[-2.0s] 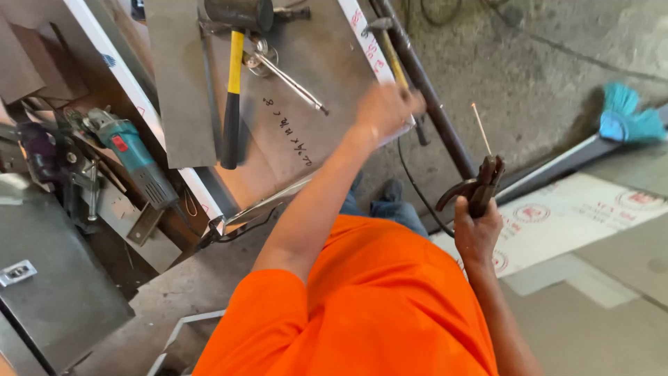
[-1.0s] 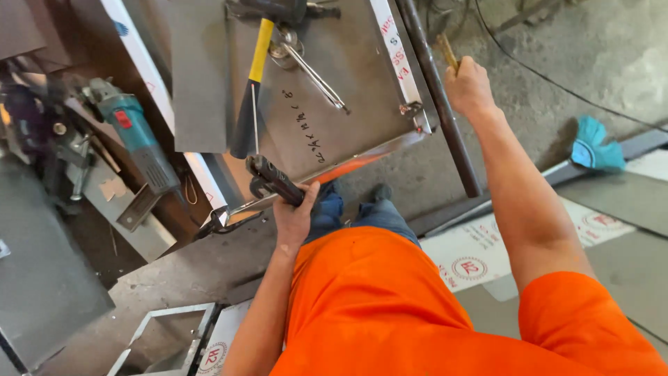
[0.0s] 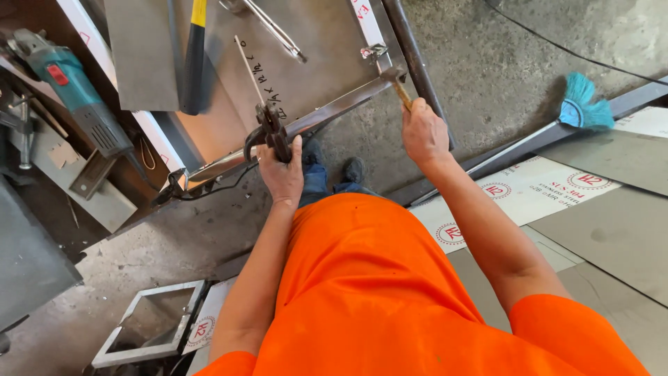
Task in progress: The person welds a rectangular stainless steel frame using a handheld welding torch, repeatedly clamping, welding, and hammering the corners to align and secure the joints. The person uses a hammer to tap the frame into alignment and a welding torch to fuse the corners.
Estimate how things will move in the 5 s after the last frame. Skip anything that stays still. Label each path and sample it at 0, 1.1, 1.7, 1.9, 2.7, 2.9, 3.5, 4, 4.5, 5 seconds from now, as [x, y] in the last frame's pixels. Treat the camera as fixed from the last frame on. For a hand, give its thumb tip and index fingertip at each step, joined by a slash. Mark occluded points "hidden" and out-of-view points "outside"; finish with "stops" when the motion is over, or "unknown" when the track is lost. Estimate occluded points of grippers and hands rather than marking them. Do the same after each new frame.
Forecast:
black welding electrode holder: [273, 133] [287, 137] [282, 139] [281, 139] [279, 140] [281, 136] [272, 139] [247, 159] [264, 130] [311, 117]
small steel-headed hammer: [407, 102] [428, 100] [414, 99] [433, 100] [451, 90] [433, 112] [384, 95] [354, 108] stops
rectangular stainless steel frame: [224, 47] [224, 47] [224, 47] [224, 47] [224, 47] [224, 47] [224, 47] [224, 47] [233, 63] [258, 67]
left hand: [299, 139]/[290, 148] [308, 149]/[290, 149] [305, 150]/[292, 156] [305, 151]/[291, 154] [303, 152]/[293, 154] [304, 149]/[291, 159] [300, 152]/[276, 142] [268, 178]/[260, 158] [221, 171]/[218, 161] [258, 172]/[256, 167]
right hand: [403, 108]/[416, 112] [418, 95]/[420, 115] [408, 102]/[422, 107] [429, 100]/[431, 82] [441, 82]/[435, 99] [431, 100]/[421, 115] [383, 101]/[387, 88] [254, 178]/[249, 166] [268, 136]/[271, 131] [310, 126]/[318, 124]

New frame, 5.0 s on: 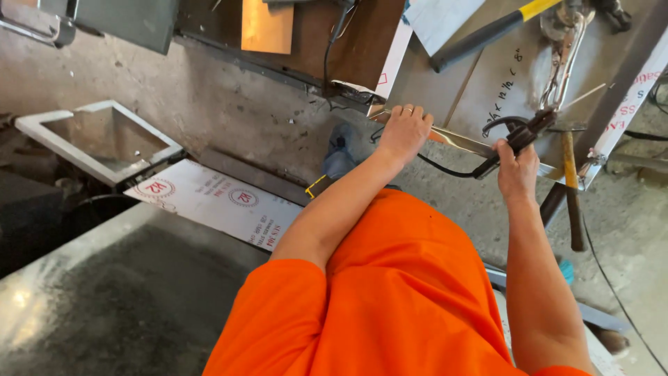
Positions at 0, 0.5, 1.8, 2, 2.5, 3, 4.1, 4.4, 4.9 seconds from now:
black welding electrode holder: [521, 138] [503, 153] [497, 175] [498, 175] [504, 171] stops
black welding ground clamp: [353, 94] [358, 75] [382, 34] stops
rectangular stainless steel frame: [522, 63] [499, 58] stops
left hand: [418, 130]/[420, 124] [370, 84]/[365, 86] [364, 100]/[362, 100] [360, 102]/[359, 104] [366, 110]/[370, 113] [367, 103]/[377, 105] [365, 101]/[369, 108] [363, 105]/[367, 109] [384, 124]/[365, 137]
right hand: [503, 142]/[502, 145] [485, 150]/[503, 149] [478, 164]/[476, 169] [477, 163]/[474, 167] [384, 128]/[395, 107] [387, 126]/[386, 121] [390, 104]/[372, 102] [392, 106]/[373, 102] [443, 111]/[444, 117]

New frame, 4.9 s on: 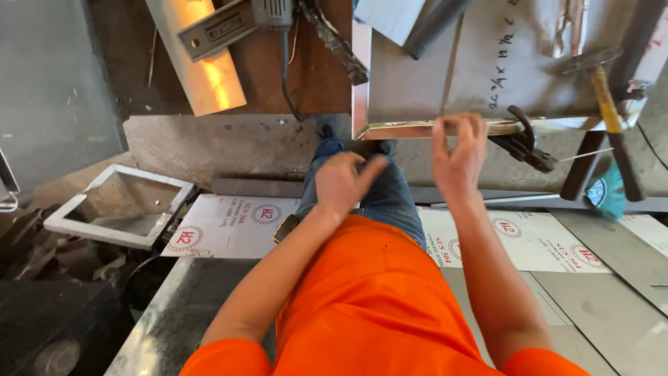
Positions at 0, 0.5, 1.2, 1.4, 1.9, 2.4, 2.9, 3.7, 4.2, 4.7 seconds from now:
silver locking pliers: [571, 21] [571, 21] [571, 21] [571, 21] outside [650, 2] [459, 152] [430, 149] [418, 138] [394, 164]
black welding ground clamp: [339, 47] [339, 47] [339, 47] [339, 47] [339, 47] [340, 43] [354, 37] stops
rectangular stainless steel frame: [501, 47] [509, 30] [516, 0] outside [505, 28] stops
left hand: [374, 155]/[359, 167] [414, 121]/[412, 125] [420, 124]/[415, 125] [419, 124]/[413, 123] [446, 137]/[418, 122] [353, 45]/[330, 33] [348, 2]/outside [296, 153]/[291, 154] [310, 153]/[305, 155] [307, 172]/[300, 167]
right hand: [436, 125]/[439, 129] [435, 100]/[441, 124] [435, 96]/[443, 120] [437, 93]/[442, 117] [558, 14]/outside [626, 22]/[621, 33] [464, 183]/[473, 180] [433, 173]/[426, 165] [425, 125]/[416, 143] [387, 168]/[393, 182]

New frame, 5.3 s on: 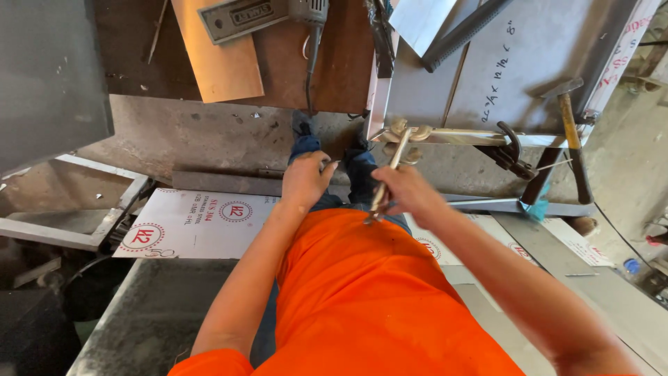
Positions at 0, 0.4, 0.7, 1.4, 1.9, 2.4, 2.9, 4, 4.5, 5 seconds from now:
silver locking pliers: [394, 165] [439, 133] [425, 164] [435, 168] [449, 158] [458, 160] [448, 146] [440, 149] [440, 163] [440, 163]
mallet with yellow and black handle: [475, 21] [475, 21] [475, 21] [475, 21] [475, 21] [475, 21] outside [474, 68] stops
dark locking C-clamp: hidden hidden hidden hidden hidden hidden hidden outside outside [516, 134]
left hand: [335, 165]/[327, 161] [328, 170]/[320, 167] [320, 174]/[312, 170] [339, 177]/[330, 170] [355, 168]/[345, 164] [428, 192]/[427, 138] [518, 175]/[495, 171] [530, 200]/[514, 145] [558, 30]/outside [457, 135]/[462, 115]
right hand: [379, 170]/[378, 187] [437, 113]/[428, 150] [430, 174]/[413, 179] [432, 168]/[418, 172] [438, 147]/[431, 158] [540, 67]/[526, 78] outside outside outside [568, 120]/[631, 133]

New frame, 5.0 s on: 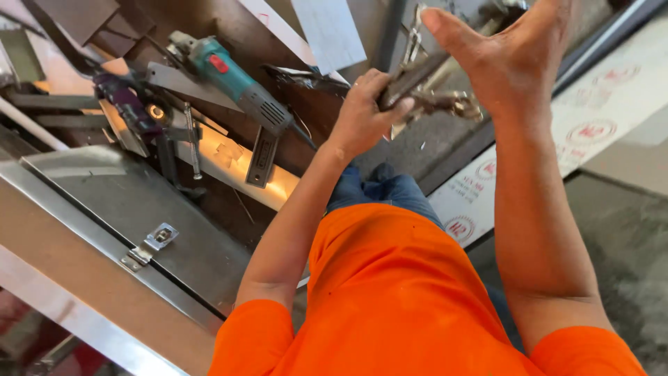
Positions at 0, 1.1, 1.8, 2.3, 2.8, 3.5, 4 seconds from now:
dark locking C-clamp: [438, 65] [406, 71] [401, 76] [410, 78] [415, 81] [455, 86] [457, 62]
left hand: [409, 104]/[400, 87] [406, 114]/[403, 109] [396, 120]/[387, 106] [404, 101]/[404, 98] [433, 125]/[422, 62] [480, 118]/[491, 78] [478, 109]/[488, 70]
right hand: [443, 33]/outside [400, 38]/[475, 11] [393, 70]/[427, 46] [400, 68]/[427, 55] [459, 87]/[481, 68] [516, 143]/[509, 141] [495, 129]/[489, 129]

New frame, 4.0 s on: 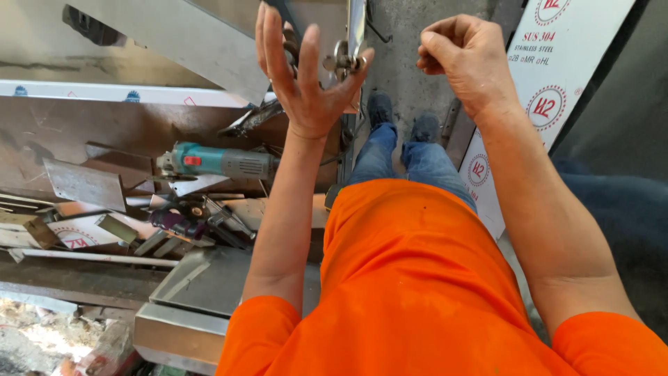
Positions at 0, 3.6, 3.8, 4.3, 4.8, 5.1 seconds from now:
black welding electrode holder: hidden [392, 102] [392, 102] [418, 138] [410, 175] [410, 177]
dark locking C-clamp: [291, 47] [328, 56] [321, 55] [320, 52] [327, 55] [328, 59]
left hand: [369, 51]/[314, 37] [355, 53]/[307, 28] [355, 52]/[300, 23] [345, 45]/[293, 13] [351, 51]/[304, 23] [352, 51]/[308, 28]
right hand: [428, 35]/[424, 36] [361, 108]/[388, 92] [360, 109]/[387, 95] [386, 159]/[410, 146] [384, 199]/[408, 186] [382, 199]/[406, 187]

